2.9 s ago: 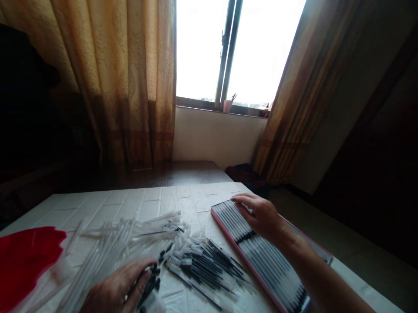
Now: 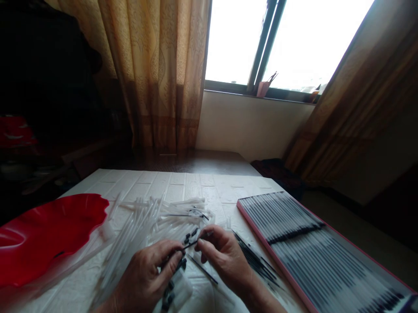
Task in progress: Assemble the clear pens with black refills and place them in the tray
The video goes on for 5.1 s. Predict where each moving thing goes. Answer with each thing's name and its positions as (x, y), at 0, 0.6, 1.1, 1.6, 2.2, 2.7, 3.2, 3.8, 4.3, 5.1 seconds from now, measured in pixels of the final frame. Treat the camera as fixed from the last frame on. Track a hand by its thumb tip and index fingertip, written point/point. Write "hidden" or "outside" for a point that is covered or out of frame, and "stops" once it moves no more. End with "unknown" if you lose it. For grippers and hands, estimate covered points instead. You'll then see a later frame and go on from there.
black pen refill: (188, 246) (186, 229) (174, 212) (142, 197) (161, 203) (174, 222) (174, 224) (180, 231) hidden hidden
clear pen barrel: hidden hidden hidden hidden hidden (196, 219) (207, 218) (203, 228) (183, 238) (174, 233)
left hand: (180, 253)/(186, 254) (172, 240)/(175, 242) (162, 230)/(165, 226) (138, 216)/(142, 214) (154, 224)/(154, 218) (159, 228)/(160, 225) (162, 231)/(163, 230) (167, 237)/(172, 233) (150, 232)/(155, 199) (177, 243)/(185, 237)
right hand: (193, 241)/(197, 241) (200, 235)/(197, 238) (197, 242)/(188, 234) (180, 244)/(178, 248) (176, 246)/(175, 236) (203, 226)/(196, 221) (220, 220)/(211, 216) (207, 230)/(198, 227) (186, 245)/(182, 248) (201, 229)/(195, 228)

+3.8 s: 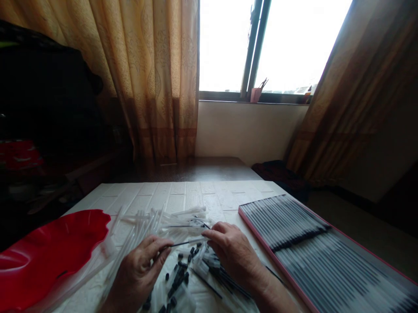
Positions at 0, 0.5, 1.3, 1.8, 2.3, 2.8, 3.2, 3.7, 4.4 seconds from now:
clear pen barrel: (205, 239) (184, 251) (175, 246) (167, 234) (177, 249) (186, 256) (186, 258) (186, 258) (187, 262)
small black pen end cap: hidden hidden hidden hidden hidden (207, 232) (203, 237) (197, 246) (198, 249)
left hand: (168, 250)/(174, 246) (150, 246)/(156, 212) (177, 256)/(186, 250) (163, 244)/(174, 246) (177, 253)/(182, 250) (184, 262)/(192, 270) (185, 264)/(192, 272) (185, 263)/(192, 272) (184, 269)/(192, 271)
right hand: (209, 241)/(200, 237) (187, 258)/(184, 262) (202, 240)/(196, 239) (195, 250)/(187, 246) (192, 251)/(190, 258) (206, 229)/(201, 229) (202, 236)/(200, 239) (196, 246)/(194, 244) (199, 249)/(200, 261)

